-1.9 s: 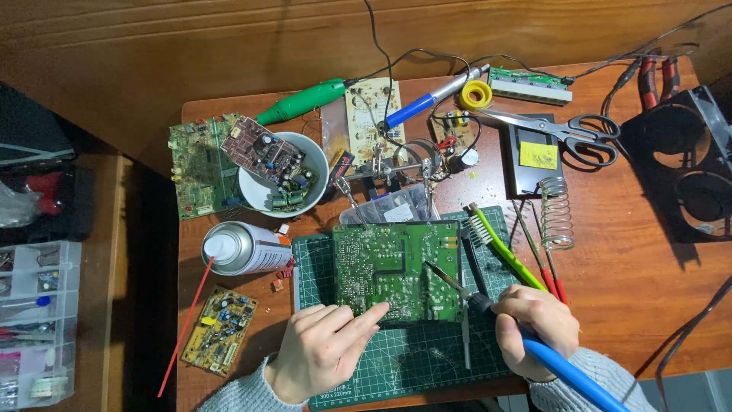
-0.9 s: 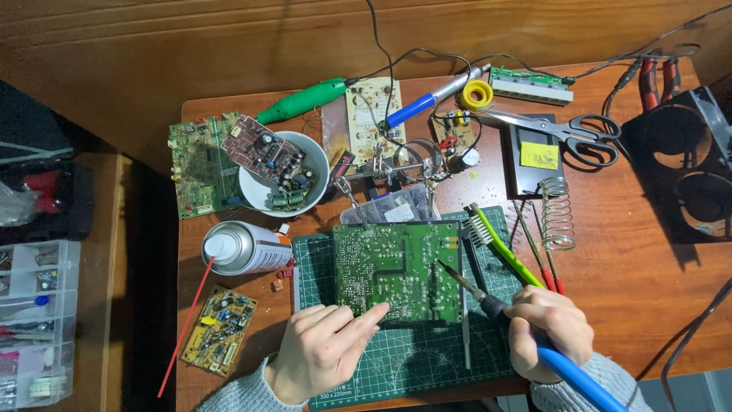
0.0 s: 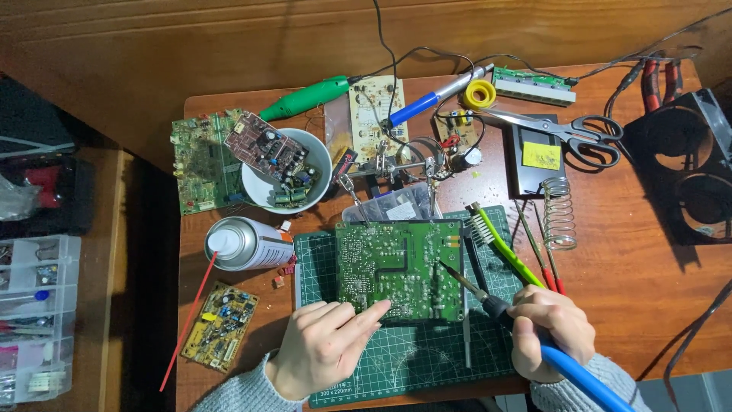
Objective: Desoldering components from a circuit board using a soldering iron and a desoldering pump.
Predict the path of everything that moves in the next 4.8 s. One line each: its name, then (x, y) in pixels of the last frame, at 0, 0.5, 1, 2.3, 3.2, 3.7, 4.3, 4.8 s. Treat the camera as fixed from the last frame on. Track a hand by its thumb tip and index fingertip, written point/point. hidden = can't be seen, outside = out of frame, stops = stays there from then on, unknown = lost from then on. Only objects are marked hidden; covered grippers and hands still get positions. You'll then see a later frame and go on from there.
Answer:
soldering iron with blue handle and black collar: (535, 336) (536, 343) (517, 344) (513, 327) (503, 311) (496, 316) (487, 319) (484, 319)
left hand: (376, 321)/(387, 301) (374, 317)/(384, 298) (351, 290)/(362, 270) (366, 272)/(372, 256) stops
right hand: (521, 318)/(515, 320) (522, 324)/(516, 322) (502, 327)/(493, 319) (504, 310)/(490, 305) (485, 292)/(477, 292) (478, 299)/(473, 302) (467, 299)/(462, 302) (465, 303)/(460, 303)

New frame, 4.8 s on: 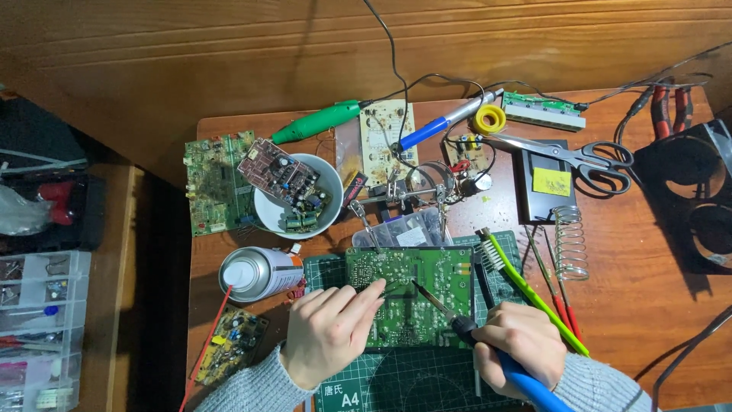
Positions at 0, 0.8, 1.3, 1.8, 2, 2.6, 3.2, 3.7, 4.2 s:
soldering iron with blue handle and black collar: (499, 356) (502, 355) (501, 352) (500, 353) (499, 354) (497, 352) (497, 350) (499, 352) (511, 337)
right hand: (479, 339)/(473, 337) (487, 341)/(479, 337) (485, 339)/(477, 334) (483, 338)/(477, 336) (484, 344)/(478, 337) (476, 338)/(471, 335) (479, 334)/(472, 329) (483, 332)/(476, 333) (490, 310)/(481, 318)

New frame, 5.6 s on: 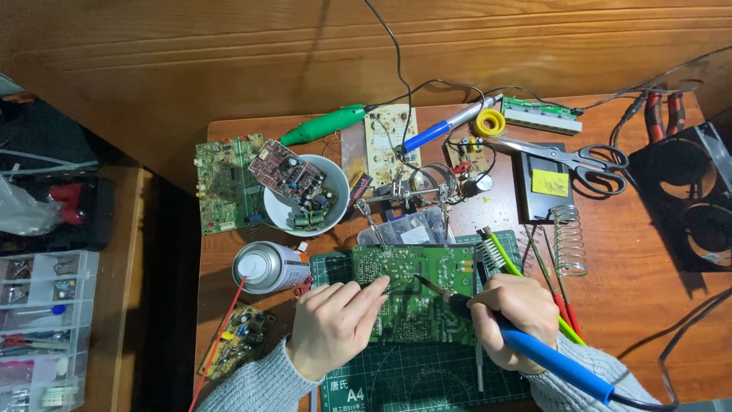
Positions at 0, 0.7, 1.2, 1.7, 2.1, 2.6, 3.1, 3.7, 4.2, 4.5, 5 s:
soldering iron with blue handle and black collar: (501, 328) (503, 328) (502, 329) (501, 332) (499, 332) (499, 334) (506, 349) stops
right hand: (479, 302)/(477, 319) (484, 299)/(478, 314) (481, 300)/(481, 320) (480, 305)/(478, 322) (479, 304)/(478, 322) (478, 310)/(471, 321) (485, 327)/(485, 339) (489, 324)/(485, 332) (490, 331)/(483, 333) stops

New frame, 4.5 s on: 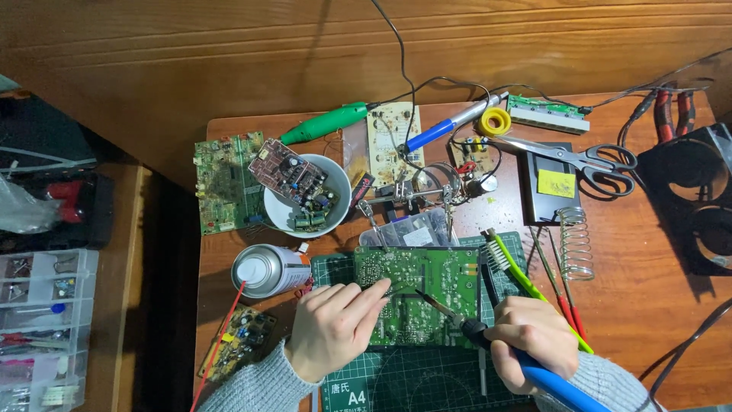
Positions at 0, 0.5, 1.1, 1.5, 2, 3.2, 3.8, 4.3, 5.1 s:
right hand: (495, 339)/(486, 339) (495, 338)/(489, 342) (494, 337)/(488, 339) (486, 329)/(481, 332) (494, 322)/(489, 327) (493, 324)/(488, 329) (491, 325)/(484, 327) (494, 323)/(488, 328) (501, 325)/(494, 331)

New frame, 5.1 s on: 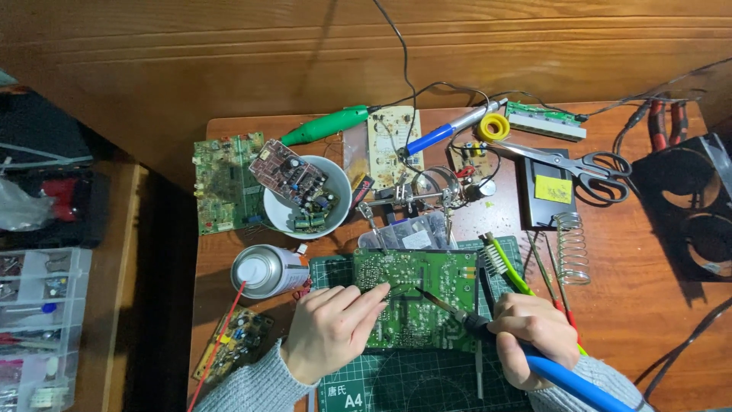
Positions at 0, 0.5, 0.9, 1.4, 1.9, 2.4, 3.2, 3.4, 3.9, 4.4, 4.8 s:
right hand: (500, 328)/(492, 333) (496, 327)/(489, 328) (494, 331)/(487, 338) (484, 328)/(479, 336) (495, 333)/(488, 337) (492, 326)/(485, 329) (496, 331)/(489, 335) (495, 330)/(491, 336) (499, 337)/(491, 341) (489, 335)/(484, 340) (486, 331)/(483, 336)

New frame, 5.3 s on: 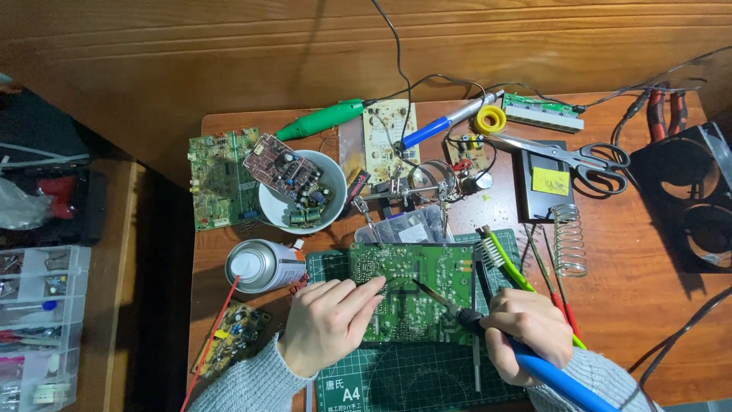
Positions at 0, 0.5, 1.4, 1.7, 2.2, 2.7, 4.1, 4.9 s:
right hand: (489, 322)/(485, 329) (494, 325)/(485, 327) (497, 330)/(488, 333) (494, 327)/(486, 331) (496, 330)/(489, 334) (499, 331)/(491, 333) (499, 327)/(490, 331) (505, 330)/(495, 331)

